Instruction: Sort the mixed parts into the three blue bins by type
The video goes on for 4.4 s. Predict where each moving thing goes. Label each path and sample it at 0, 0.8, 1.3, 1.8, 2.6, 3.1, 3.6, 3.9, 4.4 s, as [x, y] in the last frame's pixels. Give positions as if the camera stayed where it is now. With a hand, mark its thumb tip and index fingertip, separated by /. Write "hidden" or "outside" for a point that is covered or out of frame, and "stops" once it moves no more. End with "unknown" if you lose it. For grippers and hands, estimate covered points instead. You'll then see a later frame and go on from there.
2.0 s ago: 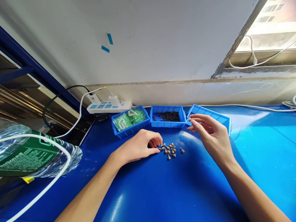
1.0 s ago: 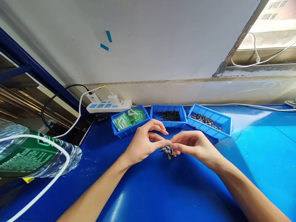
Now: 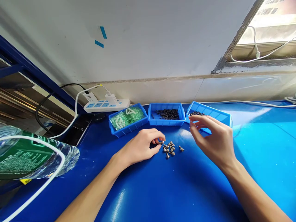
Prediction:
silver screw: [161, 142] [165, 132] [167, 136] [169, 141] hidden hidden hidden hidden hidden
silver screw: hidden hidden hidden hidden hidden [164, 145] [164, 137] [166, 134] [170, 138]
left hand: [159, 145]/[165, 144] [167, 137]/[162, 127] [169, 140]/[164, 127] [170, 143]/[166, 129] [164, 146]/[168, 148] [160, 142]/[166, 144] [164, 140]/[164, 139] [169, 136]/[162, 133] [176, 139]/[163, 135]
right hand: [191, 122]/[186, 121] [171, 138]/[169, 132] [168, 142]/[169, 138] [170, 145]/[168, 143] [208, 114]/[206, 110] [195, 119]/[191, 118] [178, 130]/[174, 130] [173, 136]/[170, 135] [170, 143]/[169, 139]

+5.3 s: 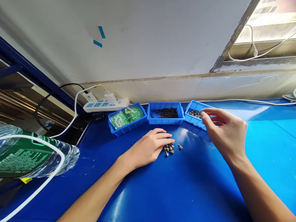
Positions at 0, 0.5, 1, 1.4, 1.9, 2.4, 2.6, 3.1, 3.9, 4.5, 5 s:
silver screw: hidden [165, 141] [168, 134] [169, 136] [197, 115] hidden hidden hidden hidden hidden hidden
silver screw: hidden hidden hidden hidden hidden [164, 144] [165, 144] [164, 137] [168, 138] [185, 120] hidden
left hand: [162, 144]/[175, 143] [162, 139]/[166, 141] [168, 135]/[164, 131] [170, 138]/[164, 132] [167, 146]/[172, 145] [165, 146]/[168, 141] [162, 146]/[167, 141] [163, 138]/[167, 135] [171, 142]/[164, 128] [170, 157]/[172, 147] [167, 152]/[170, 151]
right hand: [200, 113]/[198, 113] [198, 115]/[194, 115] [176, 131]/[173, 130] [169, 141]/[169, 139] [197, 114]/[195, 117] [193, 124]/[185, 120] [191, 129]/[183, 123] [186, 128]/[180, 126] [168, 140]/[167, 139] [187, 120]/[188, 119] [199, 114]/[197, 110]

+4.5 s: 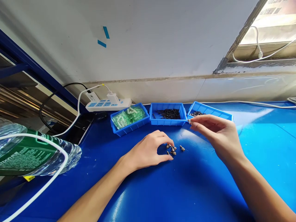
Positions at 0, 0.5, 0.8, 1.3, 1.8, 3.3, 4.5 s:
silver screw: [168, 154] [169, 152] [171, 150] [170, 135] [172, 138] hidden hidden
silver screw: hidden hidden hidden hidden [166, 147] [169, 141] [171, 143]
left hand: [172, 159]/[175, 148] [169, 154]/[172, 152] [169, 152]/[171, 153] [172, 139]/[169, 135] [172, 139]/[164, 130] [170, 142]/[172, 130] [171, 144]/[170, 130]
right hand: [191, 121]/[191, 120] [203, 116]/[201, 111] [197, 119]/[193, 116] [178, 132]/[175, 129] [172, 142]/[171, 139] [174, 138]/[170, 138] [171, 145]/[171, 145]

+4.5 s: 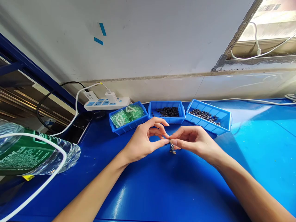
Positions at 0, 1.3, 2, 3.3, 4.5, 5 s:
silver screw: hidden [165, 139] [171, 137] hidden hidden hidden
silver screw: hidden hidden hidden [165, 141] [172, 136] [172, 135]
left hand: [170, 141]/[168, 128] [164, 139]/[168, 140] [174, 137]/[165, 127] [163, 141]/[166, 145] [173, 138]/[166, 133] [170, 134]/[168, 136]
right hand: [169, 143]/[170, 143] [183, 126]/[177, 128] [169, 140]/[169, 138] [188, 123]/[182, 123] [172, 142]/[173, 138] [171, 138]/[174, 139]

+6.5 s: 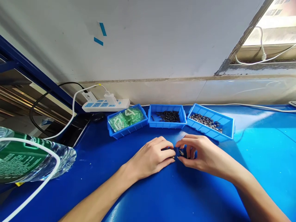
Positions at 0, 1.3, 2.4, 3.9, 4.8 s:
silver screw: [173, 157] [169, 143] [178, 136] hidden hidden
silver screw: hidden hidden [164, 145] [165, 141] [201, 121]
left hand: [174, 159]/[175, 158] [171, 144]/[169, 141] [167, 140]/[170, 140] [163, 140]/[167, 131] [166, 147]/[171, 146]
right hand: [179, 156]/[176, 153] [186, 134]/[182, 134] [179, 135]/[178, 137] [172, 139]/[169, 139] [202, 120]/[200, 119]

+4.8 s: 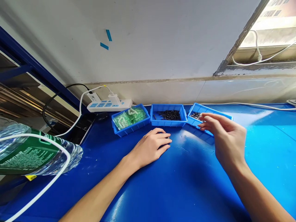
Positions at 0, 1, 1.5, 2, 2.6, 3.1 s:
silver screw: hidden [169, 134] [171, 137] [174, 141] hidden hidden
left hand: [168, 144]/[173, 143] [169, 136]/[169, 131] [172, 137]/[169, 133] [175, 140]/[170, 135] [161, 135]/[163, 138] [157, 132]/[159, 137]
right hand: [201, 117]/[199, 116] [175, 137]/[172, 134] [172, 141]/[170, 139] [174, 141]/[173, 140] [211, 114]/[209, 110] [171, 129]/[167, 130]

